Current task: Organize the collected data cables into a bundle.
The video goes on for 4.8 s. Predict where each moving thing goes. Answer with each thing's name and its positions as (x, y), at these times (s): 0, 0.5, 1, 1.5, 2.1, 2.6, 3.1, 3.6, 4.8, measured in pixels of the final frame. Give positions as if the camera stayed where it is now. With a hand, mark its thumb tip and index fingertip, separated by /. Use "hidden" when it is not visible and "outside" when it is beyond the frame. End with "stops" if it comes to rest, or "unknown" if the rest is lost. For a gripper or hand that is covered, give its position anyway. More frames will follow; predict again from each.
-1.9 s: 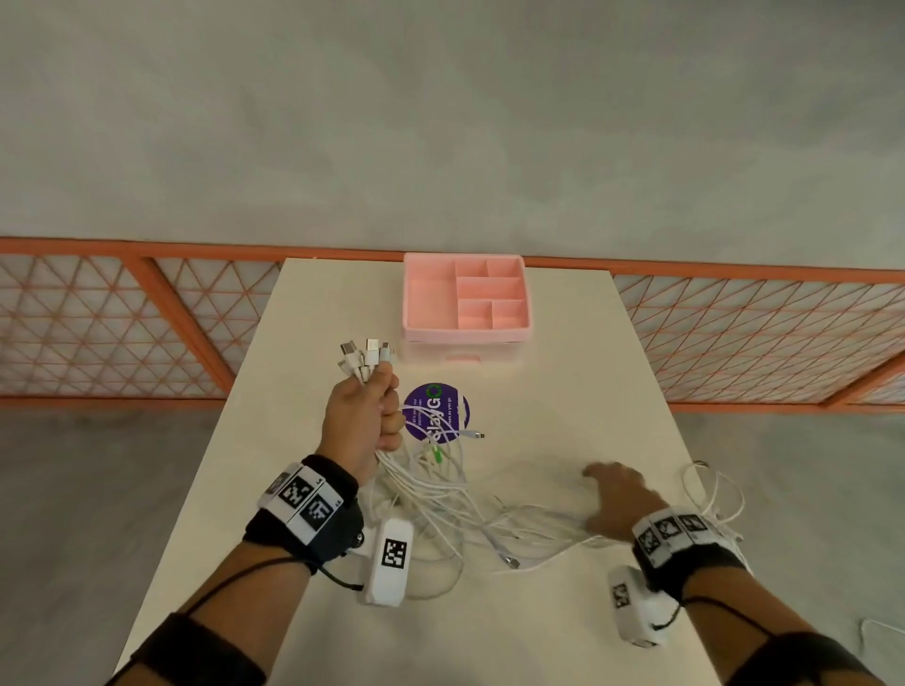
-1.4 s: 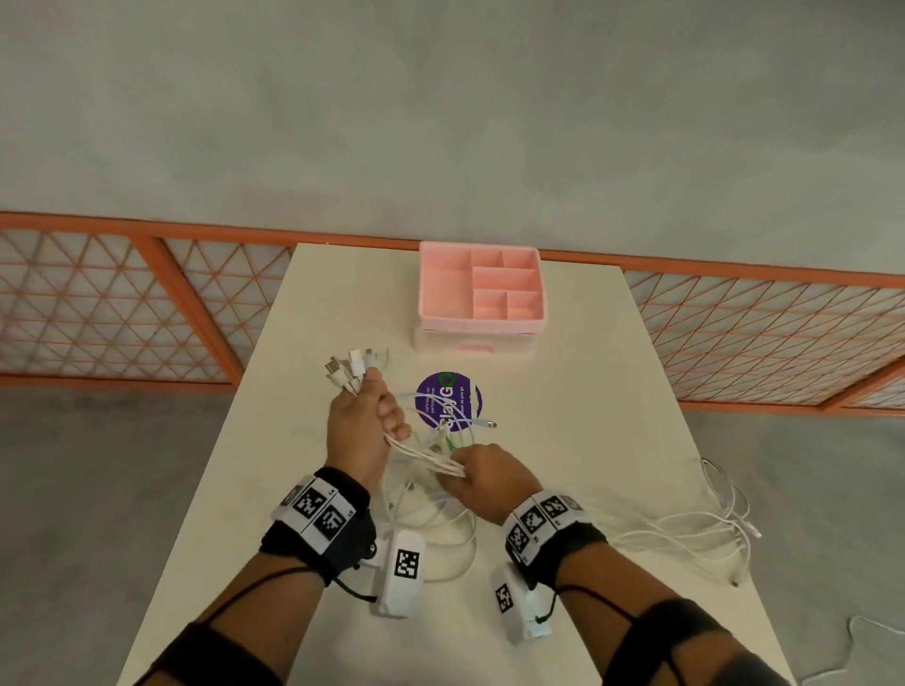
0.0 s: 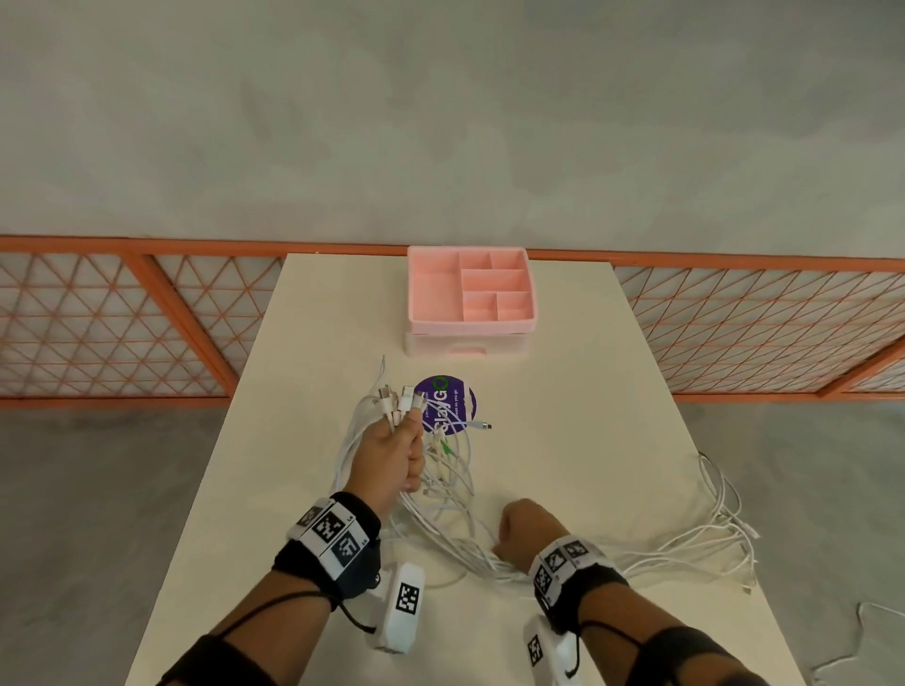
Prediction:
bundle of white data cables: (445, 530) (460, 512) (444, 496) (442, 493) (450, 485) (448, 494) (436, 469) (449, 476) (447, 488)
pale blue data cable: hidden (509, 394) (489, 393) (475, 376) hidden hidden hidden hidden (489, 362)
left hand: (414, 409)/(411, 440) (415, 390)/(408, 421) (414, 385)/(415, 416) (421, 389)/(439, 419) (446, 409)/(464, 414) (439, 444)/(456, 456) (408, 366)/(419, 390) (423, 380)/(433, 386) (438, 397)/(430, 403)
right hand: (499, 543)/(504, 533) (527, 394)/(525, 393) (476, 356)/(479, 364) (426, 416)/(426, 422) (416, 377)/(416, 349) (419, 392)/(407, 380) (437, 450)/(455, 493) (477, 427)/(462, 397) (528, 366)/(506, 333)

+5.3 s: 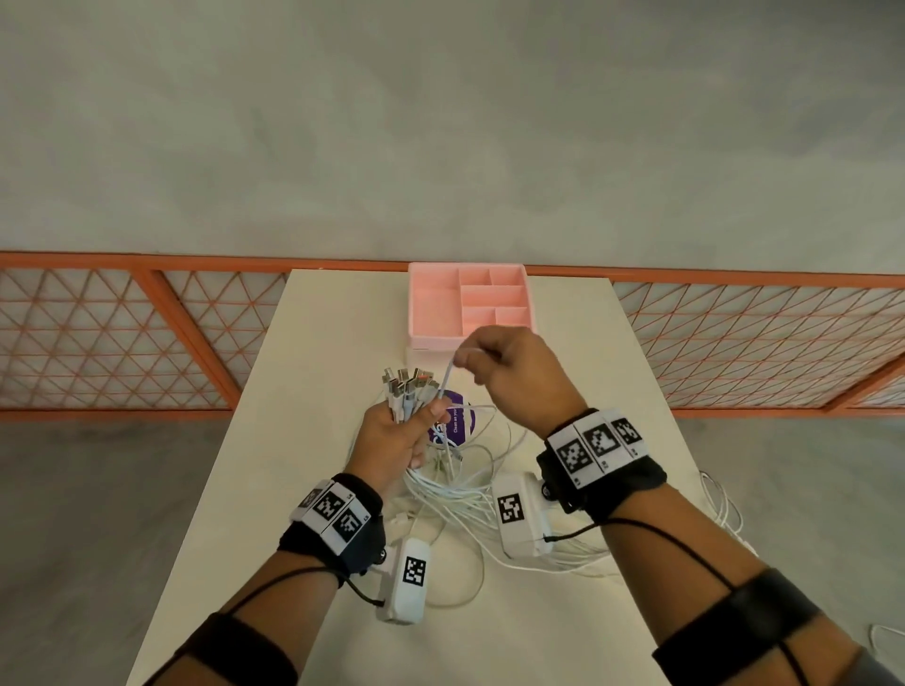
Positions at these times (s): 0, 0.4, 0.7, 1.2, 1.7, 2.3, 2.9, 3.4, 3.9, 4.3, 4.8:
bundle of white data cables: (450, 498) (450, 495) (461, 462) (454, 489) (455, 494) (458, 491) (451, 428) (443, 444) (493, 440) (473, 513) (441, 532)
pale blue data cable: (455, 359) (521, 294) (489, 349) (482, 327) (540, 335) (567, 371) hidden hidden hidden hidden hidden
left hand: (440, 399)/(446, 404) (416, 392)/(415, 400) (449, 361)/(449, 358) (436, 399)/(437, 403) (435, 406)/(434, 420) (429, 397)/(432, 409) (447, 336)/(436, 368) (356, 343)/(352, 377) (367, 360)/(353, 392) (394, 390)/(377, 415) (390, 437)/(374, 458)
right hand: (461, 353)/(457, 365) (549, 295)/(534, 303) (509, 355)/(525, 284) (494, 314)/(489, 330) (538, 349)/(538, 305) (613, 293)/(610, 295) (436, 438)/(436, 417) (509, 475)/(523, 486) (686, 430)/(688, 449) (615, 564)/(636, 529) (467, 459)/(476, 447)

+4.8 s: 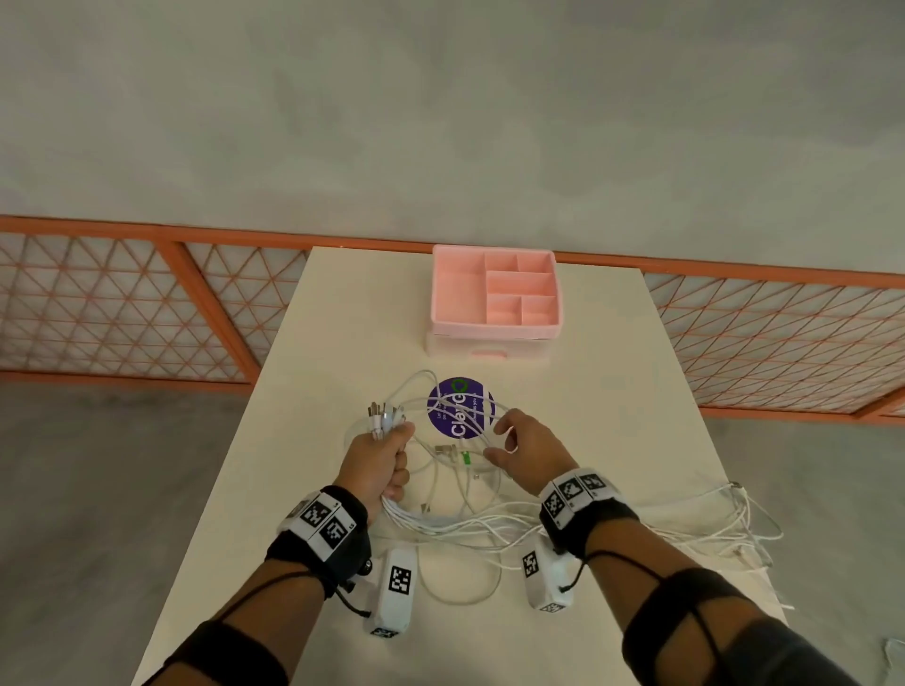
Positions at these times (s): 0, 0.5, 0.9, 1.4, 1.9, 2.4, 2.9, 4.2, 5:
bundle of white data cables: (460, 526) (465, 479) (473, 473) (486, 481) (492, 483) (472, 479) (486, 476) (497, 501) (482, 486)
white data cable: (498, 421) (466, 391) (491, 296) (653, 217) (580, 305) (489, 376) (493, 313) (634, 215) (502, 340)
left hand: (411, 425)/(394, 447) (449, 384)/(453, 390) (449, 369)/(451, 378) (447, 373)/(437, 385) (456, 372)/(454, 378) (443, 372)/(445, 377) (477, 368)/(490, 371) (446, 402)/(445, 418) (459, 391)/(458, 413)
right hand: (488, 452)/(498, 440) (461, 395)/(465, 413) (513, 287)/(501, 302) (760, 172)/(722, 181) (594, 329)/(596, 328) (494, 362)/(492, 378) (516, 293)/(505, 296) (699, 179)/(679, 182) (519, 332)/(513, 344)

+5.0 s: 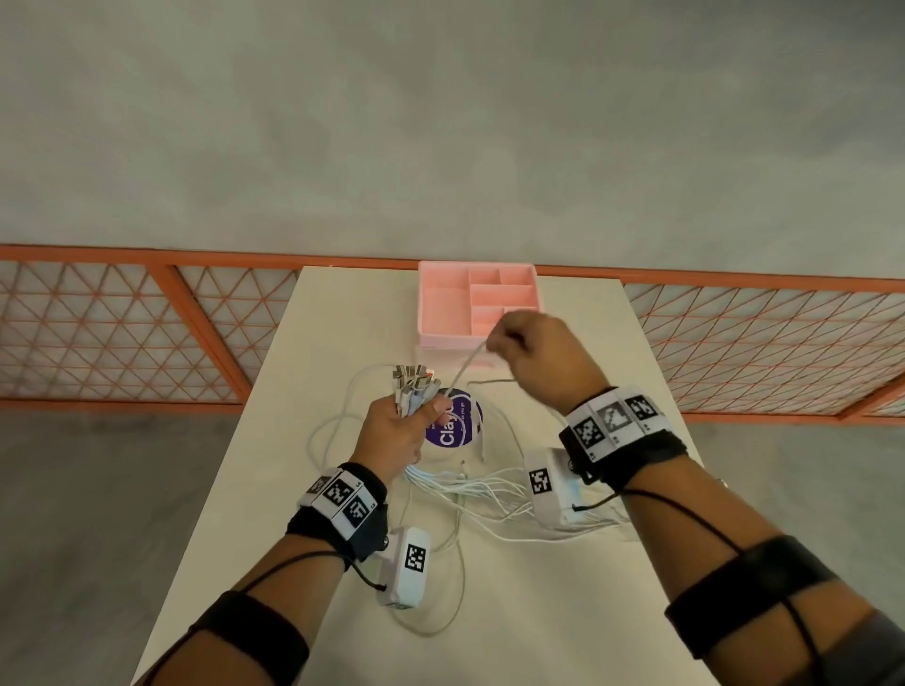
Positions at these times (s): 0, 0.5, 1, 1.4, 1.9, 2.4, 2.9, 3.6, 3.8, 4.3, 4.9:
bundle of white data cables: (467, 488) (468, 489) (440, 462) (450, 466) (459, 470) (453, 470) (453, 470) (451, 429) (469, 433) (532, 423) (496, 523)
white data cable: (481, 347) (500, 302) (454, 462) (496, 502) hidden hidden hidden hidden hidden hidden hidden
left hand: (443, 397)/(442, 418) (420, 387)/(429, 408) (395, 380)/(411, 389) (390, 380)/(408, 384) (436, 380)/(449, 395) (458, 385)/(461, 411) (458, 414)/(467, 419) (364, 324)/(373, 345) (352, 316)/(361, 336) (376, 350)/(385, 369) (406, 395)/(404, 415)
right hand: (496, 338)/(491, 350) (519, 298)/(514, 308) (454, 469)/(456, 476) (497, 507)/(491, 516) (445, 370)/(447, 380) (449, 352)/(451, 361) (413, 371)/(420, 341) (521, 489)/(535, 485) (585, 506)/(590, 492) (746, 416)/(750, 425) (641, 578)/(671, 545)

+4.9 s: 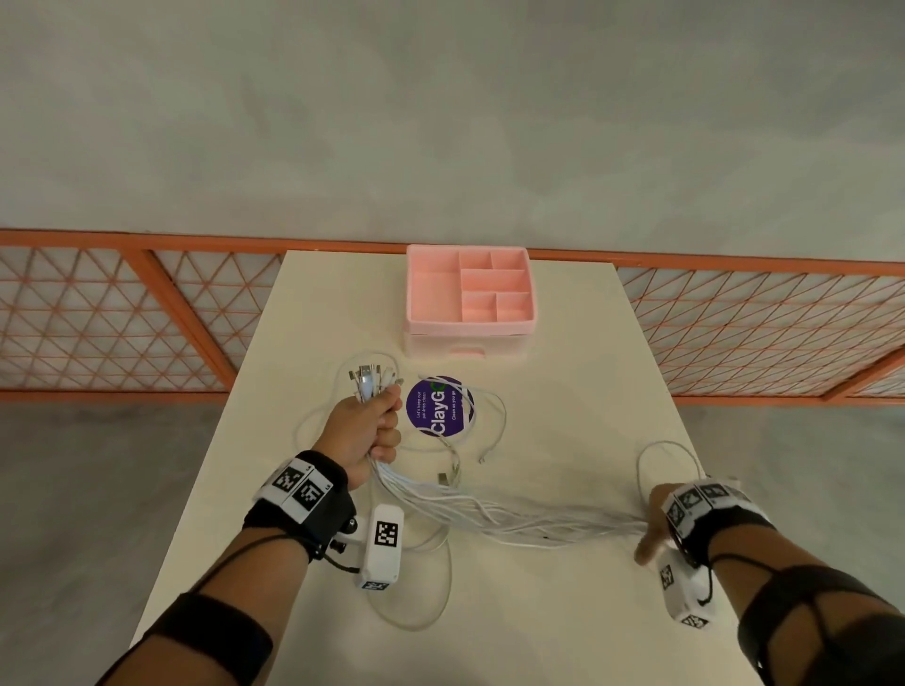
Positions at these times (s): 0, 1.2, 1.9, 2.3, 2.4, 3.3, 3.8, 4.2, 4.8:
bundle of white data cables: (488, 515) (441, 490) (475, 446) (472, 478) (471, 487) (452, 488) (457, 460) (471, 472) (443, 472)
left hand: (394, 386)/(392, 407) (399, 393)/(411, 404) (361, 352)/(371, 350) (421, 381)/(429, 386) (441, 395)/(445, 402) (415, 393)/(423, 401) (376, 371)/(381, 372) (402, 373)/(413, 381) (441, 387)/(448, 394)
right hand: (633, 566)/(663, 532) (425, 450)/(439, 473) (593, 470)/(593, 484) (577, 435)/(558, 431) (518, 395)/(510, 411) (443, 457)/(443, 480) (525, 536)/(533, 541) (514, 481)/(535, 493) (438, 367)/(441, 388)

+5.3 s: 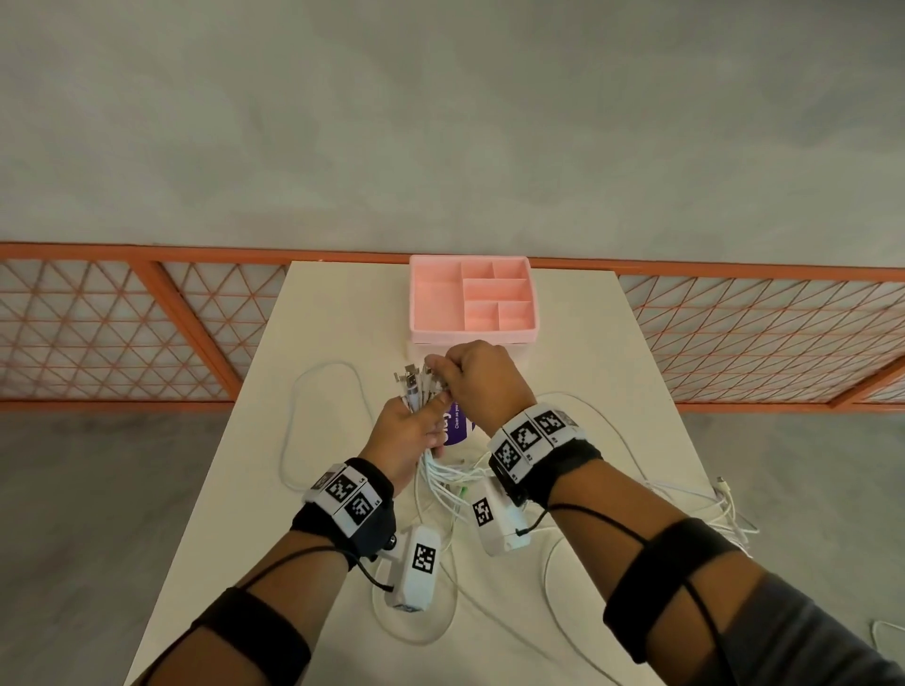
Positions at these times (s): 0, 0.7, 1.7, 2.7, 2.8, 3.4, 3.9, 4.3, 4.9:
bundle of white data cables: (445, 478) (447, 426) (554, 400) (484, 540) (480, 540) (438, 555) (426, 535) (428, 514) (419, 504)
cream cable with green tags: (453, 547) (453, 547) (453, 547) (453, 547) (453, 547) (441, 526) (438, 490) (434, 452) (422, 475)
left hand: (445, 395)/(447, 412) (379, 324)/(393, 354) (388, 339)/(398, 365) (392, 431)/(386, 456) (384, 435)/(379, 460) (388, 454)/(380, 473) (376, 434)/(373, 457) (394, 406)/(389, 425) (396, 396)/(402, 433)
right hand: (430, 354)/(451, 388) (487, 455)/(483, 453) (767, 337)/(778, 375) (531, 496)/(555, 458) (488, 466)/(504, 451) (448, 487)/(464, 486) (467, 449)/(478, 449) (454, 399)/(463, 404) (397, 410)/(408, 415)

